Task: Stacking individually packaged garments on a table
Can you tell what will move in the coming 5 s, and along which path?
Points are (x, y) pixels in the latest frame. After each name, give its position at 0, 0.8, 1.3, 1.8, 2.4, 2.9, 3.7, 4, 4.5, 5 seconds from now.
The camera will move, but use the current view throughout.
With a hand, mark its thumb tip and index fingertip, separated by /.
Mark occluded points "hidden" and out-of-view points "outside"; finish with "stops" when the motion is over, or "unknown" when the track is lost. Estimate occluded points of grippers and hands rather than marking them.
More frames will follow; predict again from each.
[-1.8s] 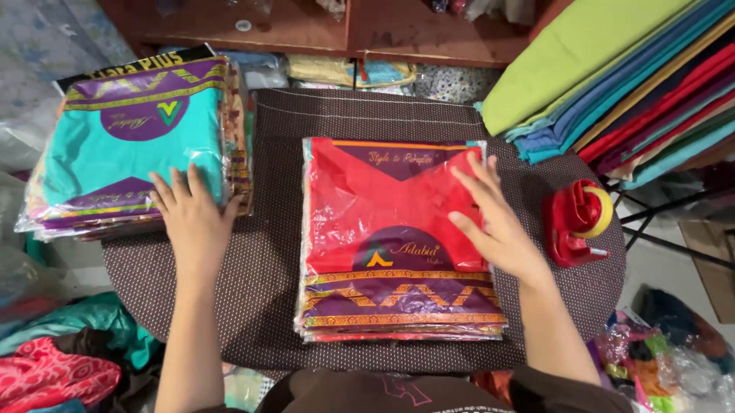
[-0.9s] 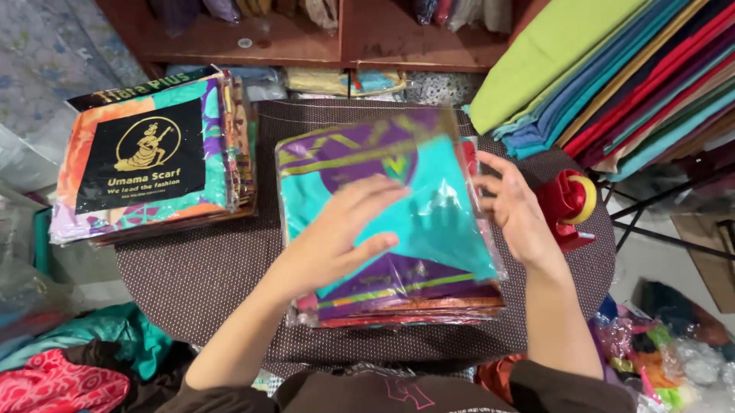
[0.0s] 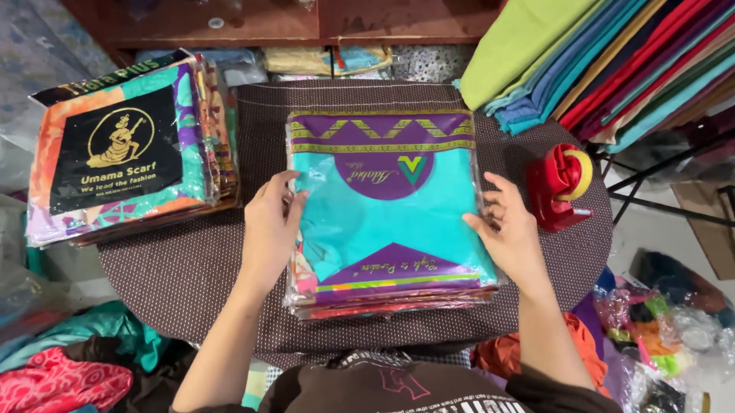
black-label Umama Scarf packet: (117, 149) (117, 149) (117, 149) (117, 149) (111, 152) (332, 193) (402, 201) (397, 206) (385, 195) (389, 200)
left hand: (304, 192)/(298, 175) (366, 169)/(350, 133) (368, 175)/(351, 138) (341, 161)/(339, 139) (174, 191)/(183, 160) (385, 265)/(399, 218) (315, 195)/(306, 172) (315, 214)/(294, 200) (306, 209)/(291, 197) (307, 217)/(286, 190)
right hand: (468, 217)/(489, 175) (390, 202)/(402, 147) (390, 206)/(398, 154) (393, 203)/(395, 155) (425, 219)/(412, 166) (462, 173)/(448, 141) (502, 225)/(498, 186) (485, 228)/(515, 186) (459, 212)/(468, 176) (467, 221)/(478, 184)

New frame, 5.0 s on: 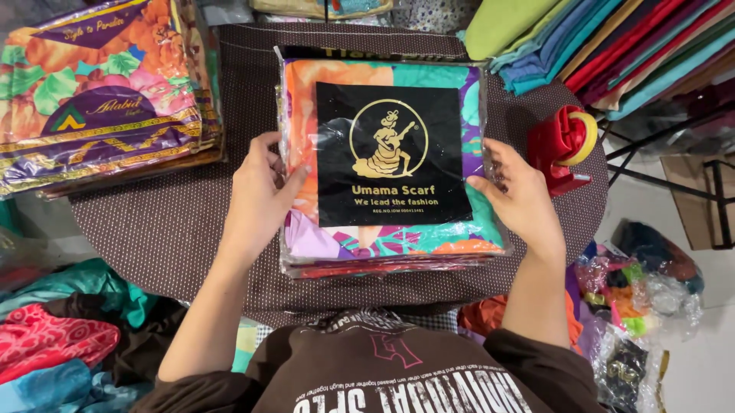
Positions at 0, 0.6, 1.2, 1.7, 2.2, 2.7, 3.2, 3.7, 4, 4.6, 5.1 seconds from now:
orange floral scarf packet with green leaves: (94, 89) (94, 89) (94, 89) (94, 89) (94, 89) (94, 89) (94, 89) (83, 91) (78, 71) (356, 153) (381, 140)
left hand: (300, 169)/(277, 139) (405, 106)/(374, 40) (392, 134)/(362, 80) (392, 135)/(362, 83) (390, 138)/(360, 84) (391, 139)/(359, 92) (382, 142)/(356, 89) (208, 141)/(179, 126) (66, 31)/(94, 71) (269, 108)/(238, 89) (280, 100)/(273, 90)
right hand: (469, 179)/(483, 140) (423, 83)/(436, 32) (394, 124)/(408, 76) (393, 126)/(404, 82) (392, 129)/(401, 85) (390, 132)/(397, 91) (395, 131)/(402, 90) (481, 134)/(462, 102) (495, 138)/(479, 109) (475, 145)/(472, 126) (478, 149)/(484, 141)

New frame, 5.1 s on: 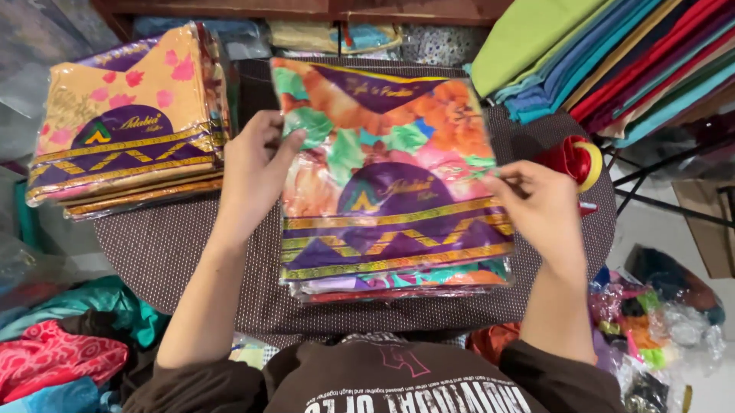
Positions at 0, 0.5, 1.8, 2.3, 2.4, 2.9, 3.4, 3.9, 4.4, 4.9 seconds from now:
orange floral scarf packet with green leaves: (390, 172) (402, 188) (394, 193) stops
peach scarf packet with pink leaves: (124, 112) (124, 112) (124, 112) (124, 112) (124, 112) (124, 112) (124, 112) (124, 112) (109, 119) (367, 169)
left hand: (297, 135)/(291, 125) (316, 157)/(305, 149) (395, 123)/(381, 86) (399, 167)/(376, 119) (398, 166)/(376, 119) (397, 167)/(375, 120) (393, 168)/(374, 125) (269, 150)/(250, 110) (136, 120)/(143, 142) (392, 215)/(392, 161)
right hand: (483, 181)/(490, 173) (493, 214)/(506, 202) (427, 134)/(442, 84) (415, 154)/(436, 110) (414, 152)/(433, 110) (413, 154)/(431, 110) (413, 154)/(430, 114) (411, 155)/(427, 114) (465, 130)/(473, 93) (488, 152)/(478, 138)

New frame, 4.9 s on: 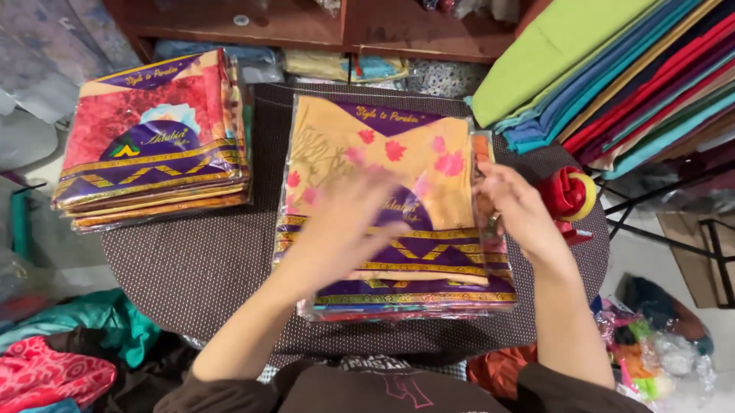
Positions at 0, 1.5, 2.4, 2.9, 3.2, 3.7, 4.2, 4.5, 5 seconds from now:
peach scarf packet with pink leaves: (381, 189) (411, 216) (402, 217) stops
red scarf packet with blue-white rose: (147, 128) (147, 128) (147, 128) (147, 128) (147, 128) (147, 128) (139, 123) (140, 124) (148, 66)
left hand: (404, 233)/(405, 183) (320, 168)/(312, 153) (397, 192)/(381, 147) (395, 192)/(378, 149) (391, 190)/(376, 150) (260, 152)/(232, 118) (230, 177)/(219, 163) (235, 173)/(221, 161) (108, 31)/(131, 64)
right hand: (492, 178)/(481, 164) (497, 228)/(507, 195) (413, 192)/(435, 150) (409, 193)/(428, 151) (408, 192)/(425, 152) (446, 178)/(451, 136) (503, 195)/(493, 163) (509, 202)/(499, 161) (506, 205)/(494, 173)

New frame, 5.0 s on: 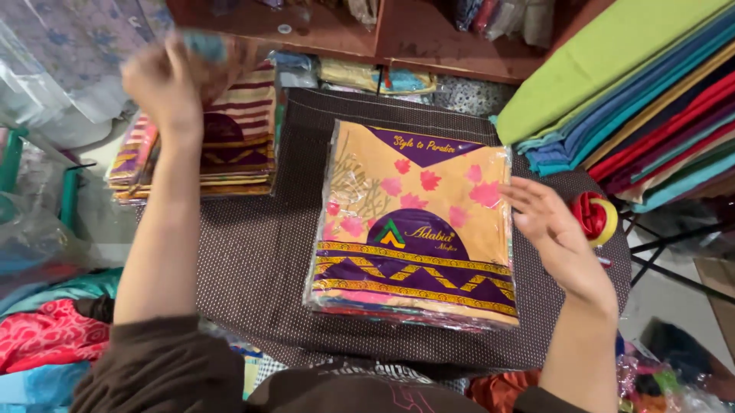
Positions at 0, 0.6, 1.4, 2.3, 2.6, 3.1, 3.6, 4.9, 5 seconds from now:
red scarf packet with blue-white rose: (201, 63) (380, 196) (422, 211) (419, 221) (419, 221) (419, 221) (419, 221) (413, 215) (416, 214)
left hand: (172, 30)/(187, 60) (361, 157)/(351, 129) (355, 169)/(355, 168) (445, 149)/(421, 104) (439, 206)/(416, 143) (429, 204)/(411, 150) (427, 209)/(408, 155) (326, 194)/(347, 197) (319, 191)/(347, 186)
right hand: (518, 218)/(509, 186) (491, 212)/(474, 192) (515, 238)/(514, 215) (465, 175)/(488, 137) (434, 205)/(455, 160) (430, 207)/(446, 165) (428, 209)/(443, 169) (495, 233)/(471, 232) (494, 236)/(470, 236)

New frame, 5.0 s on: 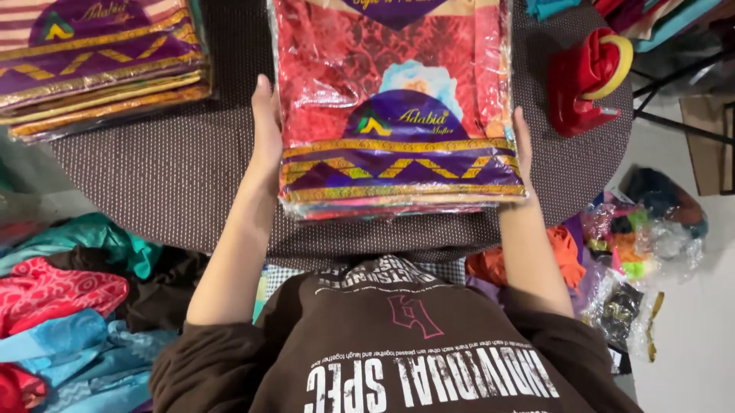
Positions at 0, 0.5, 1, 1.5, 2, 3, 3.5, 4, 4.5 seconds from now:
red scarf packet with blue-white rose: (397, 83) (392, 79) (396, 69) (393, 64) stops
cream and maroon striped scarf packet: (86, 25) (86, 25) (86, 25) (86, 25) (86, 25) (86, 25) outside (375, 80) (370, 32)
left hand: (264, 66)/(302, 58) (261, 179)/(281, 122) (322, 203)/(290, 153) (310, 193)/(290, 160) (326, 198)/(294, 162) (218, 104)/(194, 80) outside (504, 165)/(506, 163) (242, 25)/(245, 37)
right hand: (493, 95)/(463, 102) (534, 135)/(489, 133) (452, 206)/(475, 173) (457, 185)/(472, 172) (451, 195)/(475, 173) (451, 198)/(480, 166) (448, 195)/(479, 164) (464, 205)/(475, 173) (546, 93)/(537, 97)

